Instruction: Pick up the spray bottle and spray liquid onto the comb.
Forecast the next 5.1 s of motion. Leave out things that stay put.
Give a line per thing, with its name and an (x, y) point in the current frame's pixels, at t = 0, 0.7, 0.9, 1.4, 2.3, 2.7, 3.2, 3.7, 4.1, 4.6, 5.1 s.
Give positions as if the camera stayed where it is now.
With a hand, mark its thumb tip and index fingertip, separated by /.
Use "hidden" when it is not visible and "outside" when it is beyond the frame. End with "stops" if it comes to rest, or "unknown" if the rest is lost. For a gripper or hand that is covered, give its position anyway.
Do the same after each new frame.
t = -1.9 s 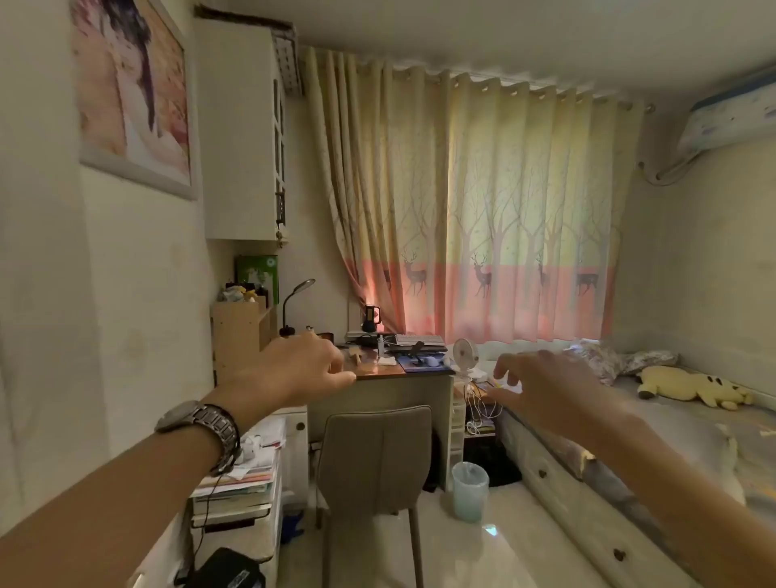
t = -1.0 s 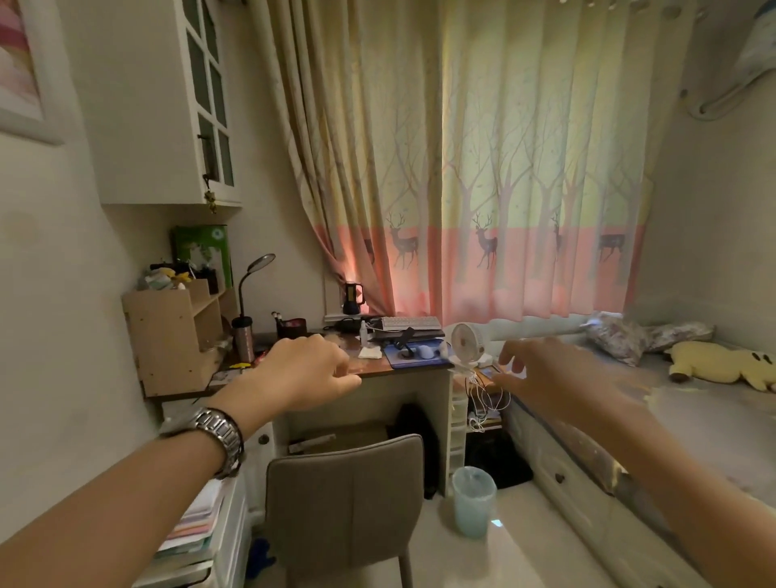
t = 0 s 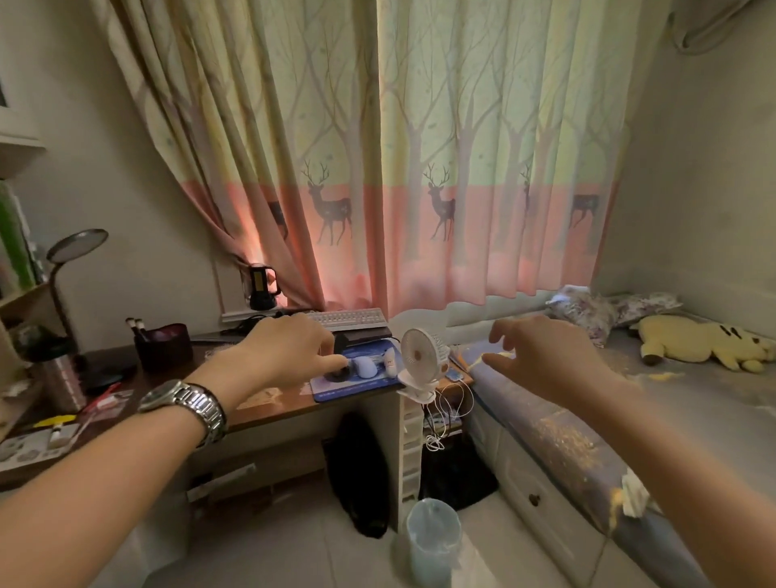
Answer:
left hand: (351, 357)/(327, 361) (349, 330)/(332, 338) (324, 322)/(308, 330) (275, 321)/(261, 331) (266, 283)/(255, 292) (247, 289)/(237, 298) (216, 297)/(210, 304) (215, 316)/(210, 323) (216, 351)/(212, 357) (223, 347)/(220, 352) (215, 353)/(211, 359)
right hand: (479, 349)/(486, 332) (413, 310)/(413, 304) (382, 301)/(384, 296) (328, 301)/(328, 298) (302, 278)/(303, 278) (279, 287)/(281, 284) (244, 294)/(249, 291) (237, 312)/(242, 309) (250, 329)/(253, 327) (266, 336)/(270, 325) (264, 344)/(270, 324)

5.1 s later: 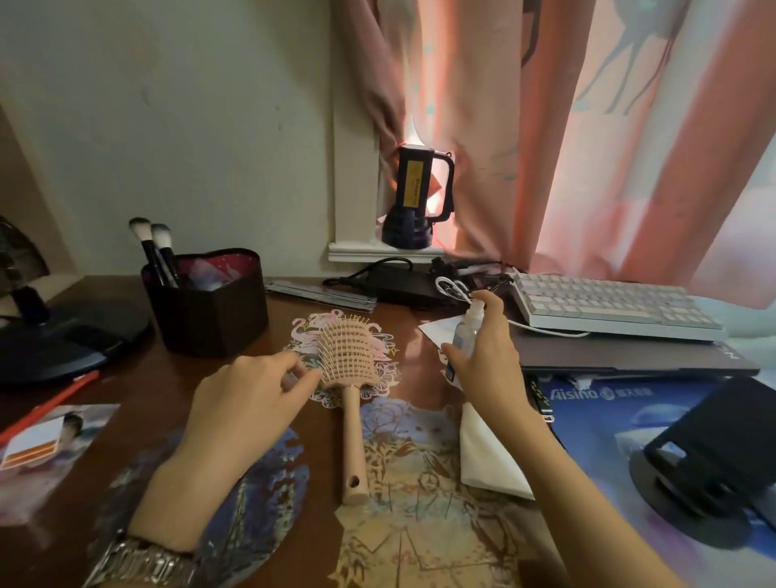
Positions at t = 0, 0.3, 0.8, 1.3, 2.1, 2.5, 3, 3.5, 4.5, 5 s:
small clear spray bottle: (464, 342) (461, 341) (416, 354) (410, 417) (426, 430) (406, 445) (320, 401) (305, 389) (462, 346) (467, 347)
left hand: (324, 359)/(309, 370) (324, 360)/(309, 370) (324, 368)/(308, 385) (305, 353)/(295, 364) (256, 358)/(243, 374) (226, 358)/(216, 379) (208, 351)/(202, 373) (211, 351)/(205, 376) (284, 384)/(266, 394) (284, 385)/(267, 394)
right hand: (444, 344)/(469, 293) (448, 337)/(465, 291) (404, 329)/(412, 256) (372, 391)/(371, 339) (393, 435)/(376, 376) (385, 462)/(377, 426) (306, 419)/(290, 375) (290, 405)/(281, 359) (447, 339)/(462, 291) (454, 345)/(480, 285)

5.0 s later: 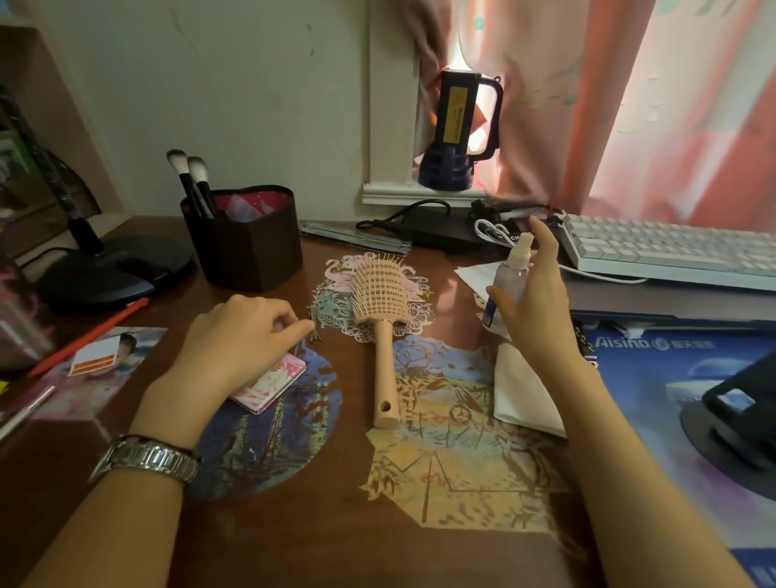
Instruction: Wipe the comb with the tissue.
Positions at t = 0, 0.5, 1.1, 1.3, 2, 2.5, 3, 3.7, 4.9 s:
beige hairbrush (comb): (382, 313) (382, 313) (382, 313) (382, 313) (383, 313) (435, 344) stops
folded white tissue: (525, 395) (525, 395) (533, 391) (531, 389) (544, 378) (534, 367) (511, 416) (475, 382) (488, 400)
left hand: (317, 314)/(301, 323) (323, 308)/(307, 316) (375, 340)/(356, 342) (366, 330)/(355, 331) (367, 320)/(373, 298) (410, 345)/(426, 330) (415, 337)/(431, 313) (415, 340)/(432, 315) (413, 345)/(431, 316)
right hand: (493, 284)/(527, 217) (523, 327)/(546, 276) (524, 399)/(512, 367) (528, 396)/(514, 373) (537, 396)/(531, 368) (539, 381)/(525, 357) (500, 445)/(484, 387) (476, 407)/(456, 356) (494, 436)/(470, 379)

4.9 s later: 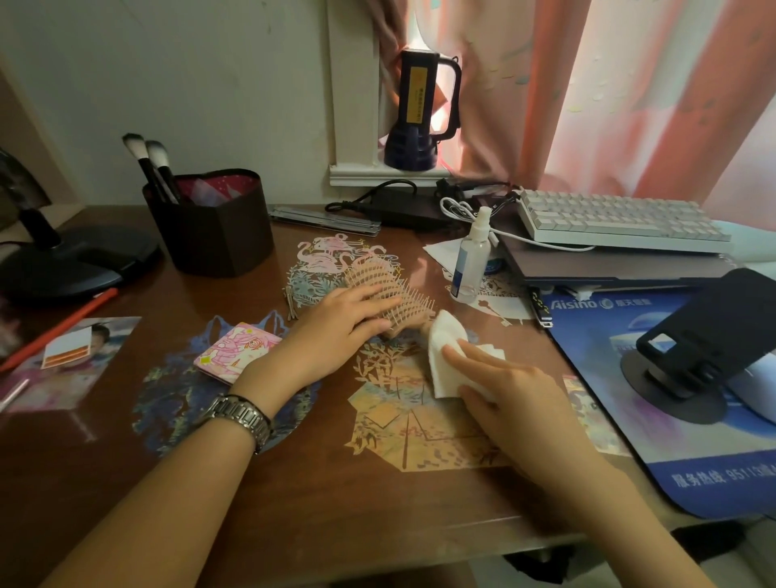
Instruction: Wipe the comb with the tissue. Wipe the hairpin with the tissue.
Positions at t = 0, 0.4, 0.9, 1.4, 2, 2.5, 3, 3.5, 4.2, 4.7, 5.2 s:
beige hairbrush (comb): (406, 310) (408, 310) (386, 298) (397, 303) (399, 303) (390, 285) stops
folded white tissue: (455, 354) (454, 353) (423, 320) (441, 335) (468, 357) (456, 336) (468, 344) (464, 338) (466, 339) (459, 346) (412, 382)
thin metal hairpin: hidden hidden hidden hidden hidden hidden (291, 307) (290, 303) (325, 312) (382, 388) (364, 379)
left hand: (387, 316)/(402, 289) (386, 315)/(401, 289) (380, 311)/(394, 282) (379, 310)/(393, 281) (366, 287)/(376, 261) (342, 289)/(352, 275) (286, 287)/(291, 279) (279, 295)/(295, 272) (309, 311)/(310, 308) (364, 384)/(369, 374) (359, 382)/(362, 372)
right hand: (463, 390)/(440, 343) (463, 388)/(440, 347) (432, 341)/(411, 304) (451, 365)/(427, 324) (482, 397)/(463, 359) (464, 365)/(449, 333) (444, 362)/(451, 317) (437, 354)/(442, 320) (447, 356)/(454, 319) (470, 361)/(462, 341) (398, 413)/(390, 390)

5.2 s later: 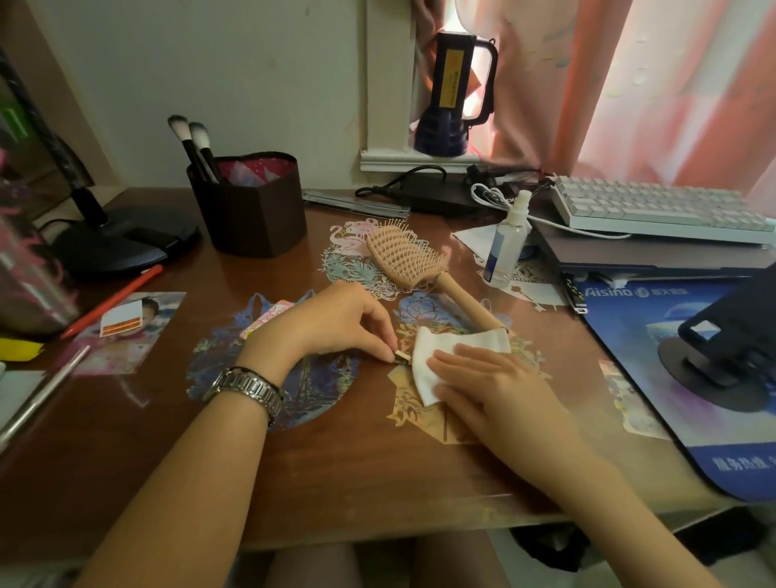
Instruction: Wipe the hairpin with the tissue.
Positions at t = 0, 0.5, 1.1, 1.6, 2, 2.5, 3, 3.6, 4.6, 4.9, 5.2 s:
folded white tissue: (451, 360) (432, 356) (430, 356) (477, 372) (478, 371) (478, 371) (478, 371) (479, 372) (453, 354) (441, 355) (419, 348)
thin metal hairpin: (404, 356) hidden hidden (414, 358) (399, 347) (404, 339) (400, 341) (404, 340) (402, 352) stops
left hand: (399, 359)/(401, 350) (399, 355)/(401, 346) (398, 353)/(400, 347) (397, 354)/(395, 348) (384, 340)/(382, 342) (387, 333)/(389, 333) (386, 332)/(382, 335) (386, 343)/(394, 330) (397, 355)/(401, 339) (398, 355)/(399, 342) (396, 349)/(397, 339)
right hand: (439, 389)/(428, 368) (419, 388)/(408, 357) (420, 383)/(410, 360) (472, 394)/(456, 376) (470, 394)/(456, 375) (471, 395)/(457, 374) (473, 396)/(457, 376) (472, 396)/(456, 376) (442, 365)/(433, 366) (416, 382)/(415, 359) (396, 375)/(397, 355)

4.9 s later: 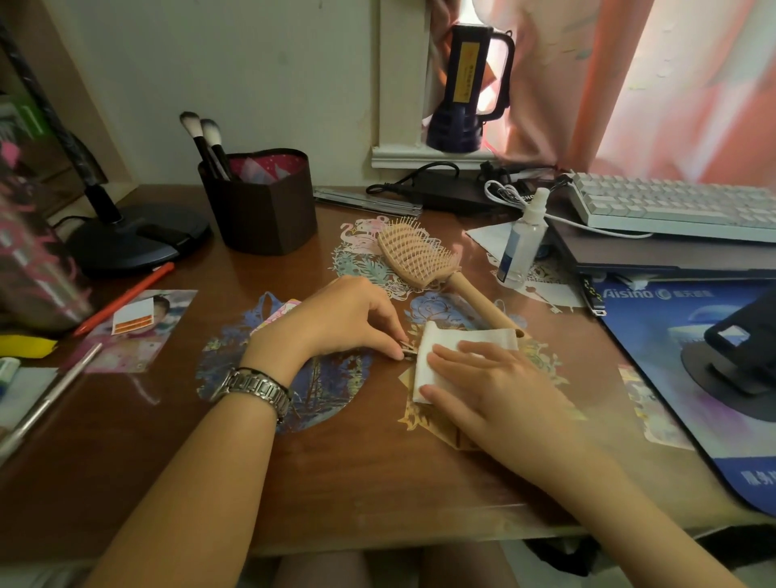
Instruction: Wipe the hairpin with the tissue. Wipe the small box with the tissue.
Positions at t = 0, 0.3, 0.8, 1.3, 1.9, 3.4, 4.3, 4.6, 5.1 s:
folded white tissue: (455, 358) (432, 350) (443, 353) (467, 363) (473, 365) (472, 367) (476, 366) (419, 391) (401, 381)
thin metal hairpin: (410, 352) (411, 352) (414, 353) (417, 353) (414, 344) (395, 311) stops
small pink square box: (278, 315) (278, 315) (278, 315) (278, 315) hidden (307, 329) (392, 398) (367, 394) (355, 396)
left hand: (410, 357)/(411, 344) (408, 350)/(408, 340) (410, 355)/(411, 341) (410, 355)/(410, 340) (399, 339)/(398, 325) (330, 347)/(296, 288) (393, 423)/(400, 329) (379, 421)/(387, 341) (375, 426)/(385, 335)
right hand: (429, 385)/(427, 361) (408, 378)/(409, 357) (420, 380)/(417, 356) (453, 399)/(445, 364) (452, 399)/(448, 367) (454, 402)/(446, 366) (469, 371)/(450, 362) (409, 419)/(391, 387) (398, 419)/(375, 386)

